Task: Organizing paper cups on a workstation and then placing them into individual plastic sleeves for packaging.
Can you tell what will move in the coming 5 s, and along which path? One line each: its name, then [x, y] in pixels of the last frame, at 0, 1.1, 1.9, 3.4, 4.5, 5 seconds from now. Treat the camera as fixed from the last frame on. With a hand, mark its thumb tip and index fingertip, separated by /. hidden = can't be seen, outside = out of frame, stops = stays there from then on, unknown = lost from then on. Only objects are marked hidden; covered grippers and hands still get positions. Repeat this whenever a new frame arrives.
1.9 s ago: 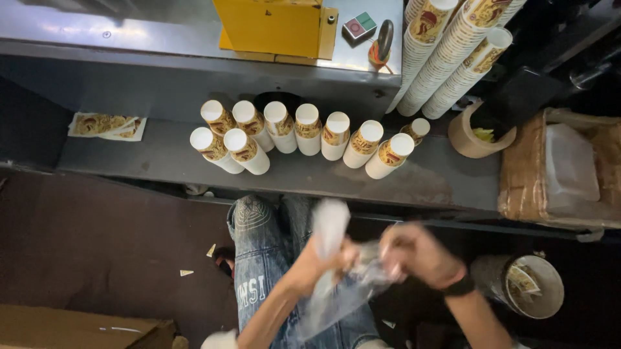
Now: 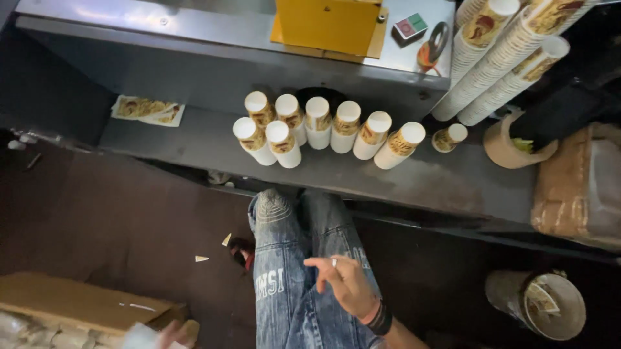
bundle of folded plastic sleeves: hidden [299, 265] [303, 285] [338, 231] hidden hidden
clear plastic sleeve: hidden [340, 272] [329, 279] [347, 282] hidden hidden
stack of printed paper cups: [400, 145] [400, 145] [400, 145] [353, 272] hidden hidden
right hand: [325, 262]/[310, 261] [373, 254]/[372, 276] [351, 250]/[340, 256] [379, 227]/[375, 228] [535, 210]/[533, 200] outside

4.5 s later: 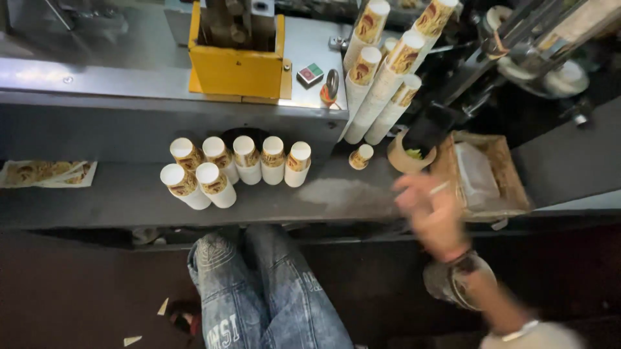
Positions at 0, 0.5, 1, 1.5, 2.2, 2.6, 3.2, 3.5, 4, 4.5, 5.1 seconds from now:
bundle of folded plastic sleeves: hidden hidden [162, 314] [127, 319] [268, 312] [250, 298] [254, 297] stops
tall stack of printed paper cups: hidden outside [409, 170] [204, 345] [333, 218] [371, 130] [331, 134] [330, 133] [382, 108] [361, 151] [345, 165]
right hand: [404, 194]/[402, 188] outside [599, 23]/outside outside/[227, 347] [283, 281]/[286, 257] [317, 188]/[335, 164] [306, 169]/[318, 151] [306, 167]/[320, 148] [340, 148]/[364, 122] [336, 178]/[352, 169] [330, 176]/[346, 157]

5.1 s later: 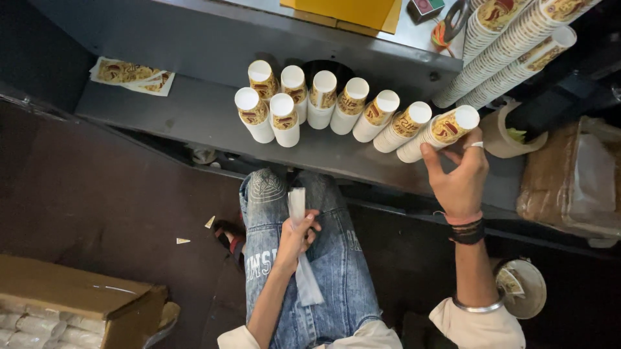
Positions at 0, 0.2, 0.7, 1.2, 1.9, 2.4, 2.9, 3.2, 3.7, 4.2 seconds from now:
bundle of folded plastic sleeves: [303, 247] [302, 247] [302, 246] [296, 248] [320, 278] [315, 262] [310, 241] [338, 284] [401, 184] [350, 234]
tall stack of printed paper cups: [439, 134] [438, 132] [429, 140] [429, 140] [429, 140] [429, 140] [429, 140] [429, 140] [429, 140] [370, 236]
short stack of printed paper cups: hidden hidden [475, 115] [463, 132] [466, 124] stops
clear plastic sleeve: hidden hidden hidden hidden [348, 250] [329, 246] [331, 279] [316, 307] [409, 174] [369, 249]
left hand: [310, 216]/[317, 214] [310, 215]/[316, 214] [310, 214]/[316, 212] [295, 219]/[311, 210] [351, 265]/[347, 265] [328, 236]/[331, 230] [333, 243]/[331, 244] [342, 288]/[350, 287] [433, 148]/[430, 148] [362, 206]/[366, 205]
right hand: [423, 144]/[451, 125] [426, 142]/[454, 118] [452, 134]/[484, 107] [439, 149]/[463, 137] [371, 232]/[368, 228] [352, 220]/[342, 216] [369, 232]/[364, 249] [348, 291]/[342, 285] [477, 126]/[479, 127] [390, 202]/[391, 199]

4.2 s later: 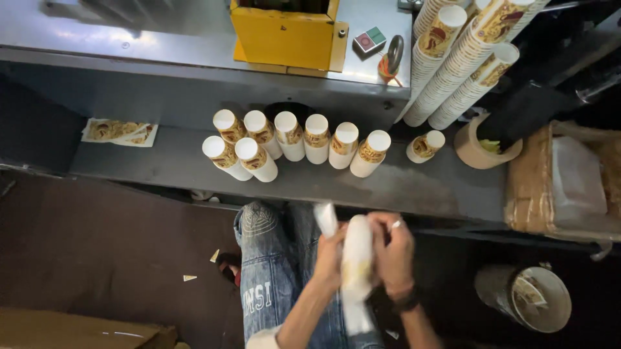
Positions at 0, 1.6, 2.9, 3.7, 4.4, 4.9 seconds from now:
bundle of folded plastic sleeves: [338, 257] [180, 317] [282, 294] [302, 306] [345, 202] [321, 259]
stack of printed paper cups: [371, 153] [371, 153] [371, 153] [371, 153] [371, 153] [340, 255]
clear plastic sleeve: hidden hidden [289, 288] [319, 322] [365, 173] [342, 270]
left hand: [347, 227]/[352, 226] [192, 306]/[197, 300] [286, 281]/[293, 277] [315, 314]/[321, 307] [351, 155]/[354, 149] [328, 224]/[333, 224]
right hand: [371, 222]/[372, 218] [251, 324]/[249, 300] [294, 279]/[281, 270] [314, 312]/[321, 326] [384, 135]/[384, 125] [346, 216]/[349, 206]

